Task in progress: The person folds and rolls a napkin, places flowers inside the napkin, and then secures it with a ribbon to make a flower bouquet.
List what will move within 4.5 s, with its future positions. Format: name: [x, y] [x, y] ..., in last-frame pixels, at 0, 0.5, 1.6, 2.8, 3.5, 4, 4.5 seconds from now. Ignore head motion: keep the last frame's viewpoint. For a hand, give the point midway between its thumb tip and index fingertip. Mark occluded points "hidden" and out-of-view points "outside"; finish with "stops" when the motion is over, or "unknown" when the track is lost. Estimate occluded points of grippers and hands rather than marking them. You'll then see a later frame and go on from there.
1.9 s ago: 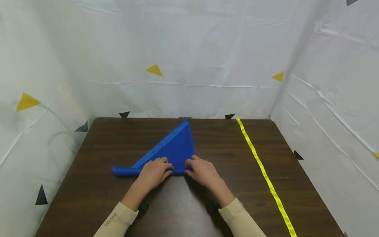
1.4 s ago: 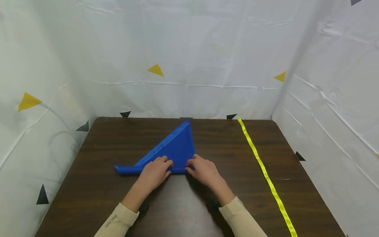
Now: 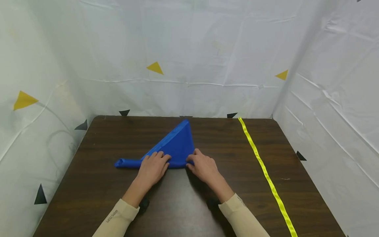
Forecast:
blue cloth napkin: [174, 150] [173, 150] [173, 155] [173, 158] stops

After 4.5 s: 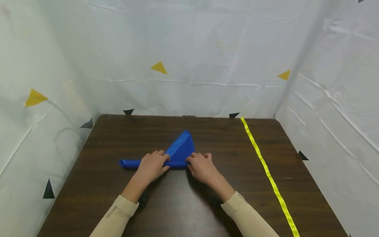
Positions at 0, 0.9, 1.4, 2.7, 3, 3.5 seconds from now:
blue cloth napkin: [176, 158] [176, 158] [175, 161] [178, 165] stops
right hand: [188, 162] [189, 161] [190, 165] stops

